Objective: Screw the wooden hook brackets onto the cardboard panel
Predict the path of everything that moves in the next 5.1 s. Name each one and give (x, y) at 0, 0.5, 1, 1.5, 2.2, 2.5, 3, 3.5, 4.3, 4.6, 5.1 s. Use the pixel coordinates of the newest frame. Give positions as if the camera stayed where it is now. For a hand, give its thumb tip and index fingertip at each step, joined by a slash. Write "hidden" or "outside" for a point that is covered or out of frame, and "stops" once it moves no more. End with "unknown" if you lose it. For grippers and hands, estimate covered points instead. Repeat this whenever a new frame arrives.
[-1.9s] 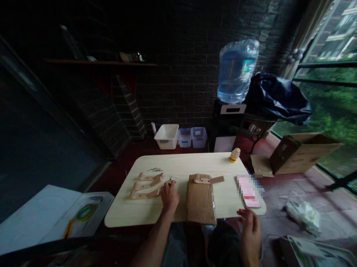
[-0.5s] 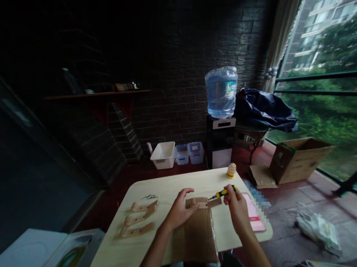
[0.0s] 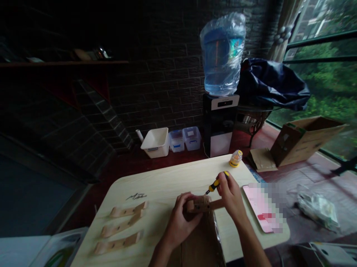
yellow and black screwdriver: (216, 183) (218, 185) (216, 186) (217, 188) (215, 190) (205, 196) (204, 197) (203, 198) (195, 198) stops
wooden hook bracket: (205, 206) (207, 207) (207, 207) (207, 207) (207, 207) (204, 207) (202, 208) (202, 208) (197, 208) stops
left hand: (198, 214)/(194, 197) (197, 209)/(195, 201) (196, 206)/(197, 207) (198, 207)/(198, 206) (198, 206)/(198, 205) (199, 207)/(198, 205) (199, 208)/(197, 205) stops
right hand: (220, 175)/(219, 184) (220, 178)/(218, 183) (223, 177)/(218, 182) (222, 180)/(218, 186) (214, 188)/(215, 190) (200, 198)/(203, 200) (199, 200)/(201, 200) (197, 202)/(199, 201) (190, 203)/(193, 204) (192, 204)/(192, 203) (190, 205)/(187, 199)

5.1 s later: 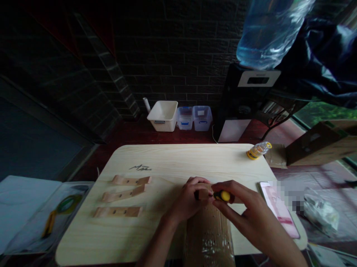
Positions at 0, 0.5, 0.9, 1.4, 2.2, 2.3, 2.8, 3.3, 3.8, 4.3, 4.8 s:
yellow and black screwdriver: (222, 196) (223, 192) (220, 193) (222, 192) (221, 192) (220, 195) (219, 197) (214, 193) (218, 193) (220, 190) (221, 191)
right hand: (217, 204)/(211, 194) (221, 199)/(213, 188) (218, 199)/(212, 185) (219, 199)/(214, 191) (217, 198)/(210, 181) (216, 202)/(208, 183) (215, 201)/(209, 199) (219, 199)/(208, 182) (218, 197)/(211, 190) stops

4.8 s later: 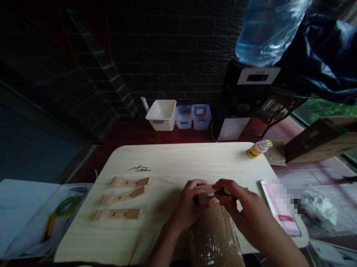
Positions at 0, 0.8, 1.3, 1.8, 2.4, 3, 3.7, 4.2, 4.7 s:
yellow and black screwdriver: (224, 191) (224, 193) (220, 195) (219, 197) (224, 199) (221, 197) (223, 199) (221, 199) (219, 194)
right hand: (220, 198)/(214, 191) (219, 200)/(217, 198) (213, 200)/(212, 200) (213, 205)/(207, 193) (219, 205)/(210, 201) (213, 201)/(215, 201) (217, 210)/(208, 194) (217, 206)/(211, 205) (212, 200)/(210, 199)

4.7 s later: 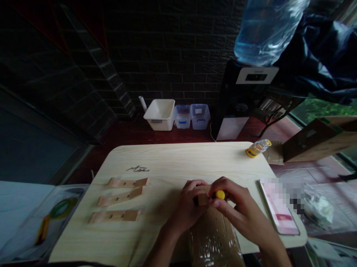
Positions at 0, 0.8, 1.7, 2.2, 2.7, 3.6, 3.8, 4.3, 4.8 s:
yellow and black screwdriver: (219, 195) (219, 195) (221, 198) (223, 199) (218, 197) (217, 225) (216, 227) (214, 231) (216, 231)
wooden hook bracket: (205, 200) (206, 199) (206, 199) (206, 199) (205, 199) (204, 219) stops
taped cardboard panel: (214, 231) (214, 230) (214, 230) (213, 232) (212, 238) outside outside stops
left hand: (214, 201)/(214, 194) (214, 201)/(214, 195) (218, 207)/(215, 195) (215, 204)/(215, 195) (214, 204)/(213, 199) (214, 228)/(212, 222) (212, 227)/(212, 218) stops
right hand: (212, 201)/(209, 200) (222, 199)/(210, 193) (223, 204)/(213, 200) (226, 203)/(215, 200) (223, 205)/(213, 198) (224, 227)/(217, 218) (219, 231)/(215, 220) (225, 239)/(220, 234) (220, 240)/(217, 226)

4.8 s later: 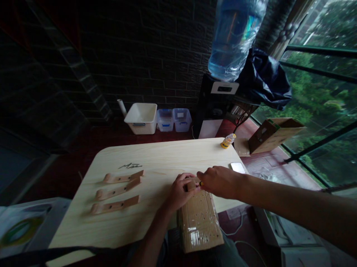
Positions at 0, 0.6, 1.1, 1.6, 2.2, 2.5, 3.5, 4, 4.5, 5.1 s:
right hand: (204, 186)/(202, 181) (202, 184)/(199, 178) (201, 187)/(200, 180) (203, 185)/(198, 181) (199, 188)/(198, 179) (202, 187)/(198, 183) (198, 186)/(196, 185) (201, 186)/(197, 180) (200, 189)/(195, 182) (199, 189)/(198, 179)

